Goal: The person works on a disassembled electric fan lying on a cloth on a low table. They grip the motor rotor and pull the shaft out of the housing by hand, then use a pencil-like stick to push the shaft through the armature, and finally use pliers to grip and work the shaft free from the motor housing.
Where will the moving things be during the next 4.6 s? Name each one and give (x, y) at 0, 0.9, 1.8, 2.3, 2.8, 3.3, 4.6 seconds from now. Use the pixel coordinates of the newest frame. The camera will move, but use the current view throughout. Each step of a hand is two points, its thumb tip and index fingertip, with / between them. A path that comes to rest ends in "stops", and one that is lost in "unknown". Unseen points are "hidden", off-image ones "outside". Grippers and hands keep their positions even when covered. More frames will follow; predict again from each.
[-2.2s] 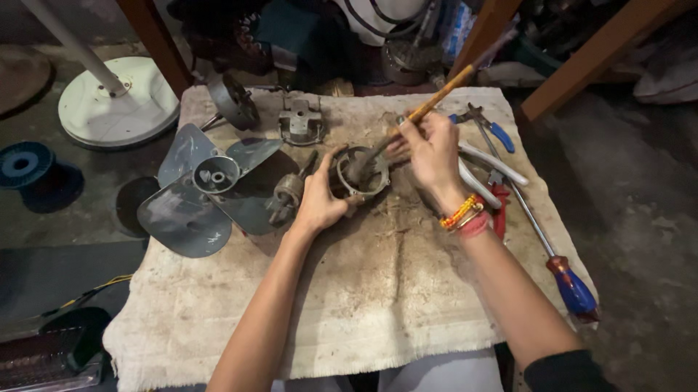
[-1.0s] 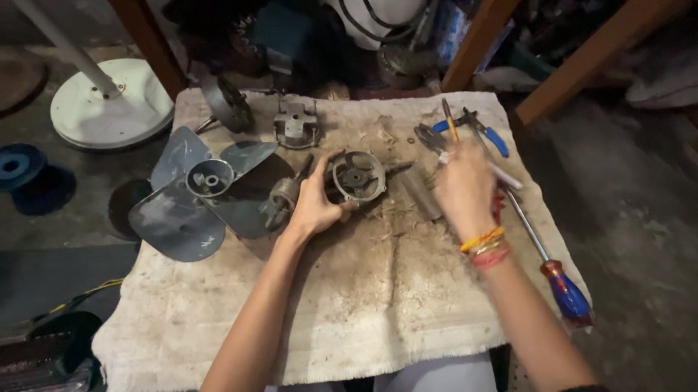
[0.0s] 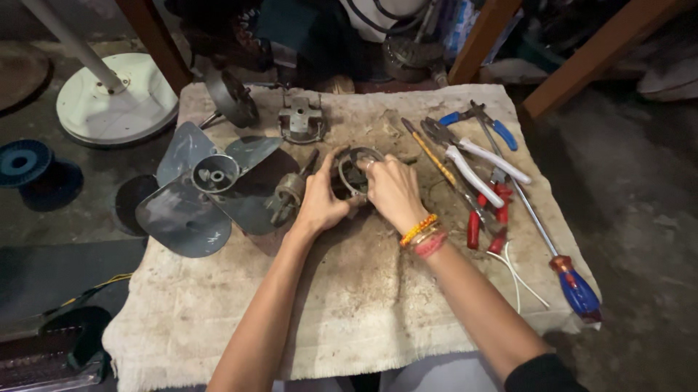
right hand: (372, 180)/(361, 166) (373, 164)/(356, 143) (372, 169)/(355, 150) (376, 167)/(360, 148) (376, 166)/(360, 147) (378, 166)/(358, 146) (372, 169)/(356, 153)

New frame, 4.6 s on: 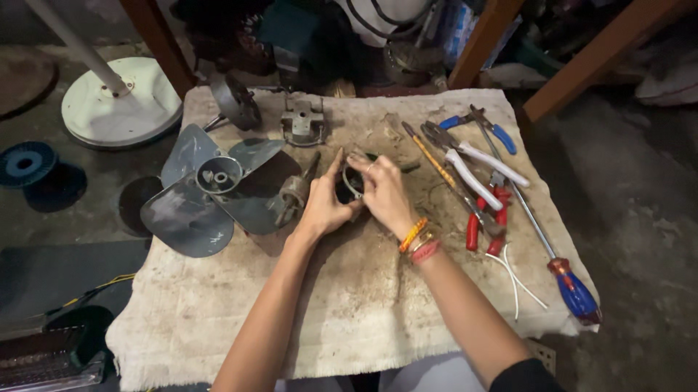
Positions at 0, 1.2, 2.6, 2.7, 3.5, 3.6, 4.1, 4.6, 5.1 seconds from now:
round metal motor end housing: (354, 179) (354, 179) (363, 182) (363, 182) (369, 166) (379, 151) (389, 143) stops
metal motor end housing with bracket: (302, 124) (302, 124) (302, 124) (312, 118) (322, 135) (322, 166) (357, 201) (362, 200) (362, 198)
long yellow-handled brush: (447, 177) (447, 177) (447, 177) (447, 177) (447, 177) (447, 177) (447, 177) (442, 180) (491, 129)
left hand: (360, 200)/(339, 144) (361, 201)/(342, 143) (336, 144)/(315, 117) (334, 142)/(310, 103) (294, 137)/(315, 126) (291, 164)/(323, 155) (323, 191)/(357, 185) (334, 188)/(363, 185) (332, 188)/(354, 176)
right hand: (373, 172)/(358, 156) (376, 173)/(359, 153) (403, 220)/(387, 192) (402, 220)/(386, 192) (382, 182)/(375, 171) (386, 170)/(383, 162) (409, 187)/(404, 170) (443, 192)/(445, 186) (430, 168)/(426, 161)

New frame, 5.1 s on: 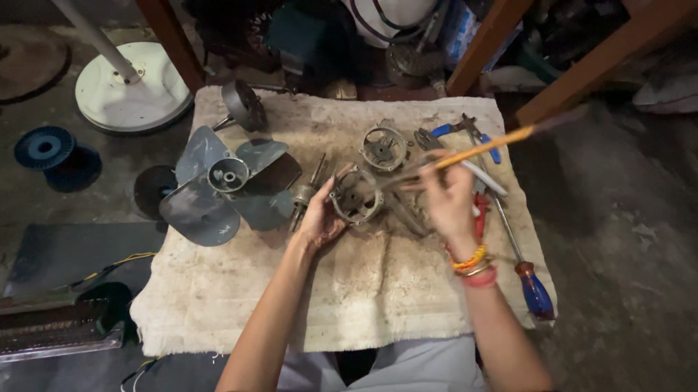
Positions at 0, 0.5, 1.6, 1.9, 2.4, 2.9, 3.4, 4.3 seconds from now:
metal motor end housing with bracket: (357, 196) (358, 197) (358, 172) (352, 176) (351, 174) (352, 173) (352, 175) (354, 178)
long yellow-handled brush: (464, 155) (419, 168) (461, 178) (423, 181) (412, 177) (413, 172) (406, 170) (414, 155)
left hand: (332, 179)/(353, 168) (334, 177)/(358, 175) (329, 164)/(361, 163) (327, 161)/(362, 160) (326, 159)/(359, 154) (328, 156)/(358, 152) (331, 155)/(360, 155) (330, 161)/(358, 154)
right hand: (424, 167)/(421, 159) (388, 181)/(387, 177) (423, 173)/(423, 163) (385, 181)/(387, 178) (382, 173)/(386, 172) (384, 158)/(387, 155) (379, 159)/(383, 159) (382, 161)/(385, 169)

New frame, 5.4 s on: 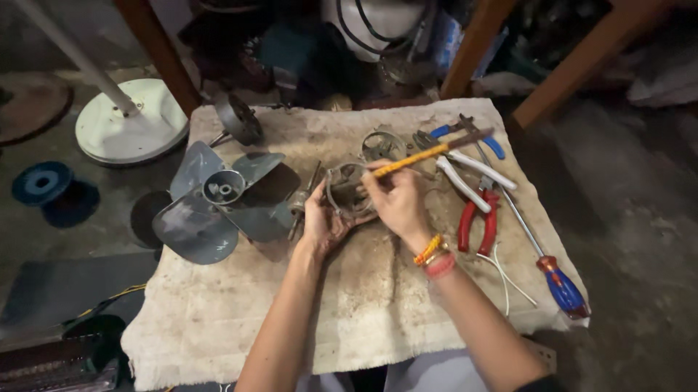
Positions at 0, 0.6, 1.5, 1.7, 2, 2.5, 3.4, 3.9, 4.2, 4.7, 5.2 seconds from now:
round metal motor end housing: (383, 148) (383, 148) (383, 148) (383, 148) (383, 148) (383, 148) (383, 148) (383, 148) (383, 151) (361, 198) (358, 200)
metal motor end housing with bracket: (349, 191) (354, 190) (360, 193) (352, 190) (347, 187) (359, 189) (342, 198) (314, 161) stops
long yellow-handled brush: (412, 159) (422, 153) (431, 175) (443, 182) (438, 186) (468, 175) (433, 204) stops
motor rotor with shaft: (300, 203) (300, 203) (300, 203) (300, 203) (300, 203) (300, 203) (302, 196) (286, 158) (282, 161) (343, 162) (347, 179)
left hand: (325, 177)/(359, 171) (329, 177)/(366, 171) (340, 186)/(355, 175) (349, 193)/(341, 164) (330, 187)/(334, 160) (361, 205)/(354, 169) (307, 206)/(300, 180) (280, 167)/(272, 148) (289, 169)/(265, 146) (357, 176)/(351, 145) (355, 197)/(348, 159)
right hand: (367, 175)/(371, 172) (378, 166)/(377, 162) (390, 177)/(388, 172) (409, 179)/(402, 177) (405, 185)/(399, 179) (425, 177)/(422, 176) (342, 230)/(335, 182) (330, 177)/(332, 147) (392, 167)/(387, 160) (398, 208)/(395, 183) (405, 217)/(412, 198)

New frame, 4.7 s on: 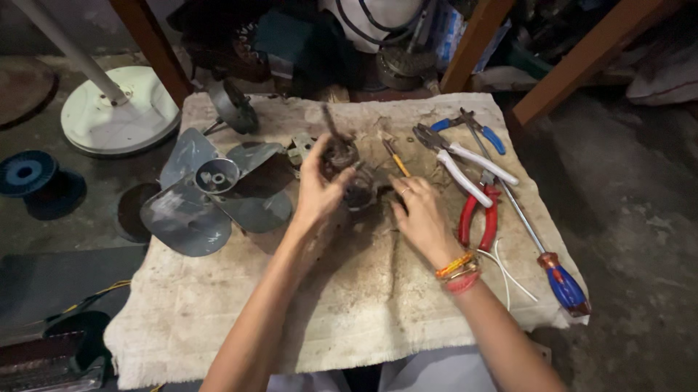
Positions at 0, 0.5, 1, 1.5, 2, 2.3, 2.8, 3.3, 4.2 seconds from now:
motor rotor with shaft: (340, 155) (344, 174) (355, 173) stops
white-handled pliers: (450, 154) (450, 154) (451, 156) (420, 143) (415, 145) (415, 148) (431, 121) (431, 109) (434, 104)
left hand: (354, 170)/(348, 138) (351, 191)/(344, 153) (357, 195)/(338, 138) (360, 195)/(350, 159) (362, 193)/(350, 158) (362, 193)/(345, 158) stops
right hand: (395, 203)/(392, 177) (401, 213)/(409, 194) (460, 186)/(479, 165) (461, 184)/(451, 134) (460, 176)/(446, 131) (463, 179)/(448, 137) (455, 169)/(449, 128) (451, 169)/(451, 135) (448, 166)/(453, 126)

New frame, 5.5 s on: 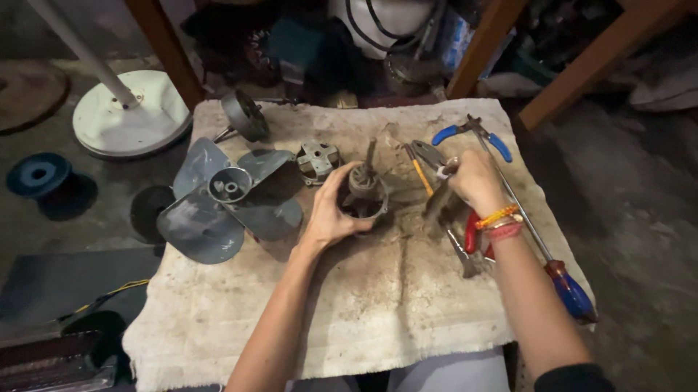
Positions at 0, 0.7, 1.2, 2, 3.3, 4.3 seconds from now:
round metal motor end housing: (365, 200) (354, 188) (362, 192) (365, 201) stops
metal motor end housing with bracket: (317, 161) (319, 157) (338, 143) (391, 143) (392, 137) (392, 131)
motor rotor with shaft: (364, 180) (350, 170) (361, 175) (367, 182) stops
flat dark abrasive strip: (437, 201) (429, 213) stops
left hand: (370, 220)/(358, 163) (370, 210)/(340, 154) (375, 216)/(351, 158) (371, 220)/(358, 164) (371, 219)/(357, 161) (374, 221)/(357, 158)
right hand: (454, 174)/(449, 165) (324, 154)/(309, 117) (338, 161)/(322, 119) (406, 173)/(390, 109) (399, 164)/(388, 104) (425, 121)/(404, 131)

